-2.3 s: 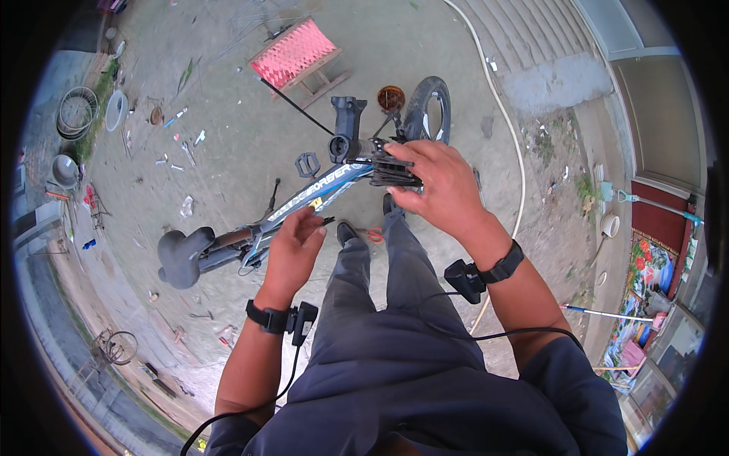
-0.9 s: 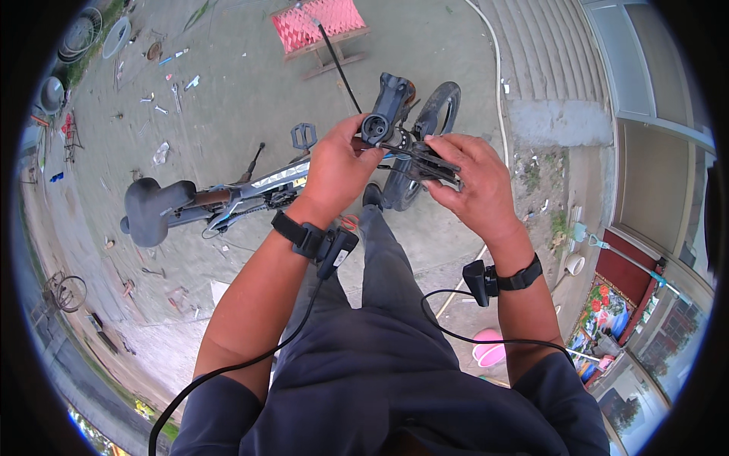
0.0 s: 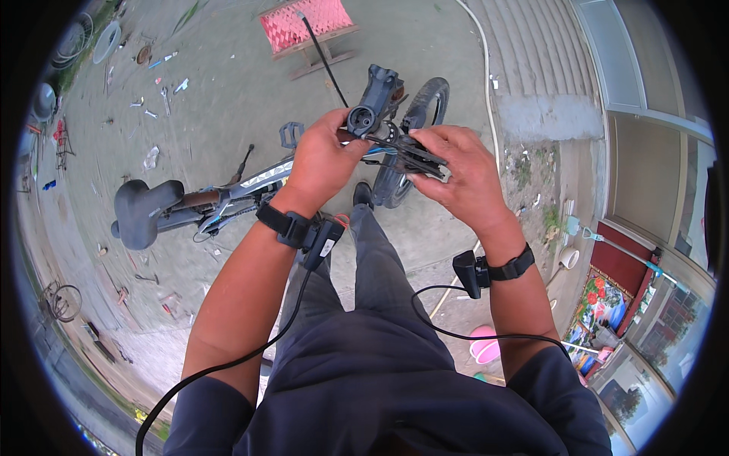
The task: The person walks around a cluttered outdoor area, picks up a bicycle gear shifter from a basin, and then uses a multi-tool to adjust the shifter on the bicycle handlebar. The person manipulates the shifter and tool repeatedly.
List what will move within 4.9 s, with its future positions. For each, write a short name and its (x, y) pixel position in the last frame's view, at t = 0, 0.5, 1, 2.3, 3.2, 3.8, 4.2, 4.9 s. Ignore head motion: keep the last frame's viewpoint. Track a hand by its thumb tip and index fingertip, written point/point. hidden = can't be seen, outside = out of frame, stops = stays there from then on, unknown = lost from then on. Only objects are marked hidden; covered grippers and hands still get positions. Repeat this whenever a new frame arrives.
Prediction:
black folding multi-tool: (420, 158) (414, 164) (408, 167) (449, 211) (442, 195) (445, 203) (448, 209) (427, 218)
blue and black bicycle: (285, 173) (289, 175) (328, 164) (347, 159) (346, 159) (346, 158) (294, 161) (299, 137)
left hand: (365, 141)/(362, 120) (360, 146)/(358, 125) (368, 122)/(356, 101) (365, 131)/(339, 119) (363, 131)/(341, 119) (363, 126)/(343, 117) (385, 132)/(361, 116) (388, 158)/(380, 124)
right hand: (418, 176)/(416, 133) (412, 180)/(412, 137) (408, 183)/(409, 141) (436, 222)/(453, 196) (431, 207)/(448, 180) (433, 216)/(446, 189) (435, 219)/(445, 196) (413, 226)/(424, 210)

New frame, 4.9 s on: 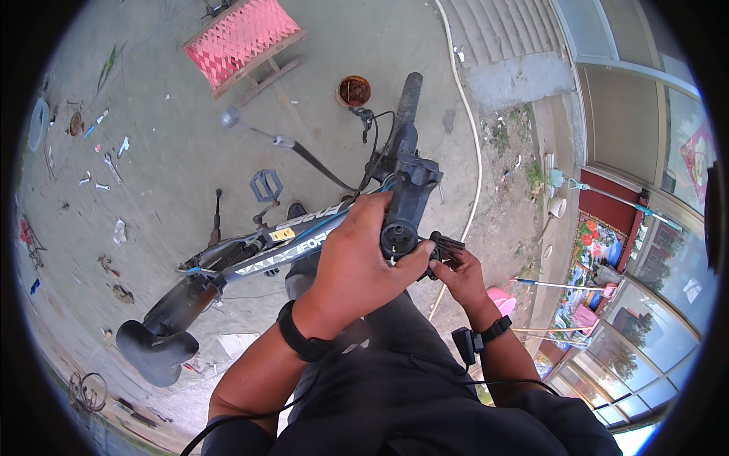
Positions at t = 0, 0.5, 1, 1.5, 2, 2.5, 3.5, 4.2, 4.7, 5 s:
black folding multi-tool: (442, 250) (450, 250) hidden hidden hidden hidden (496, 245) (496, 238) (480, 241) (481, 240)
blue and black bicycle: (302, 243) (294, 242) (294, 244) (284, 251) (289, 251) (289, 253) (300, 262) (300, 270) (305, 285) (307, 285)
left hand: (418, 245)/(397, 200) (424, 246)/(398, 199) (425, 244)/(398, 199) (432, 244)/(404, 201) (431, 243)/(397, 198) (426, 240)/(399, 200) (416, 240)/(391, 185) (403, 242)/(367, 188) (400, 246)/(357, 199) (400, 227)/(364, 186)
right hand: (432, 264)/(435, 239) (424, 265)/(427, 239) (424, 268)/(426, 244) (423, 269)/(423, 250) (421, 269)/(420, 253) (420, 270)/(424, 248) (478, 272)/(490, 227) (479, 265)/(488, 219) (467, 266)/(471, 227) (467, 264)/(473, 226)

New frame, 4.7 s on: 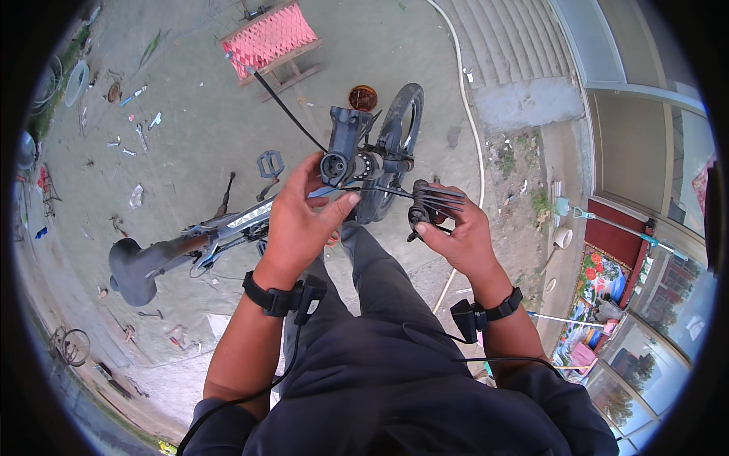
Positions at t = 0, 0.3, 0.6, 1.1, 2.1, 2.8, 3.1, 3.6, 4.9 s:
black folding multi-tool: (431, 205) (433, 206) (424, 203) (403, 200) (393, 200) (397, 212) (401, 215) (403, 217) (382, 206)
blue and black bicycle: (268, 213) (269, 213) (267, 210) (257, 220) (296, 210) (299, 206) stops
left hand: (350, 193)/(322, 154) (351, 176)/(329, 144) (350, 176)/(331, 143) (322, 160)/(325, 147) (312, 154)/(324, 146) (308, 153)/(319, 147) (303, 153)/(316, 147) stops
right hand: (417, 228)/(423, 192) (419, 228)/(426, 193) (410, 224)/(416, 190) (391, 219)/(397, 188) (380, 224)/(389, 184) (385, 234)/(389, 206) (390, 236)/(394, 209) (392, 236)/(398, 211) (382, 221)/(387, 180)

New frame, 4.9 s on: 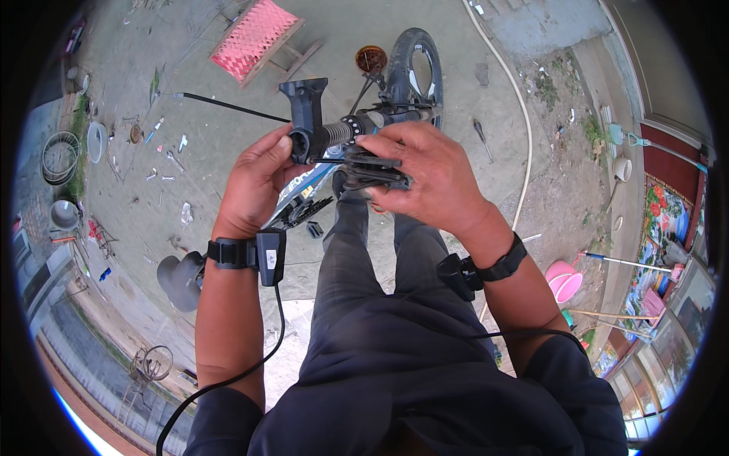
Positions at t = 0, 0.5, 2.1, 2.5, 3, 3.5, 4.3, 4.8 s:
black folding multi-tool: (371, 170) (368, 169) (371, 173) (361, 199) (378, 187) (378, 179) (371, 180) (371, 182)
right hand: (380, 186)/(364, 141) (382, 185)/(361, 142) (381, 184)/(362, 145) (355, 196)/(353, 180) (372, 210)/(371, 157) (379, 196)/(369, 148) (385, 193)/(359, 151) (377, 197)/(364, 152)

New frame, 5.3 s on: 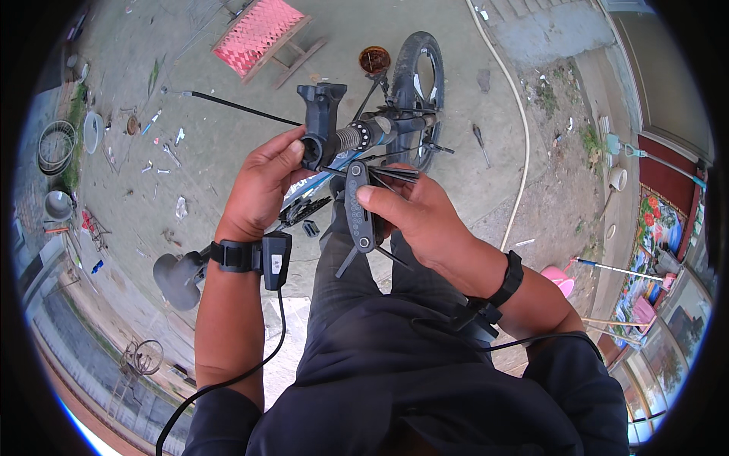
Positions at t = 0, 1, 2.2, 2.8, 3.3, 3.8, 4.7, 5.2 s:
black folding multi-tool: (364, 204) (372, 195) (367, 208) (375, 202) (386, 196) (383, 195) (375, 192) (382, 195)
right hand: (359, 203)/(358, 185) (387, 208)/(373, 167) (361, 203)/(359, 181) (375, 184)/(367, 201) (376, 219)/(382, 167) (381, 212)/(377, 165) (385, 198)/(364, 169) (387, 210)/(372, 165)

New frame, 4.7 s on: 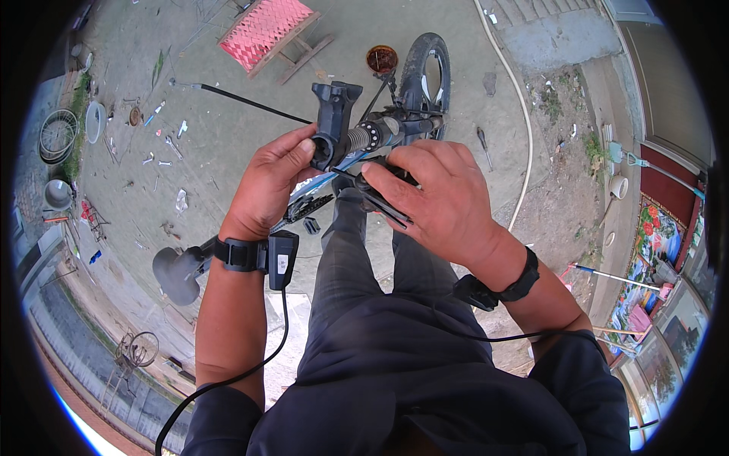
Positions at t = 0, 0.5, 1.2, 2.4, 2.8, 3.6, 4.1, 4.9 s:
black folding multi-tool: (384, 194) (390, 196) (382, 216) (388, 203) (370, 215) (409, 216) (323, 234) (273, 204)
left hand: (309, 140)/(323, 128) (309, 140)/(322, 128) (310, 144)/(321, 131) (310, 143)/(322, 131) (310, 143)/(322, 130) (298, 163)/(311, 150) (358, 257)/(308, 210) (291, 218)/(271, 176)
right hand: (393, 200)/(374, 170) (393, 211)/(382, 167) (384, 199)/(374, 202) (376, 217)/(385, 174) (368, 203)/(375, 192) (401, 230)/(410, 193) (331, 256)/(336, 208) (372, 118)/(375, 92)

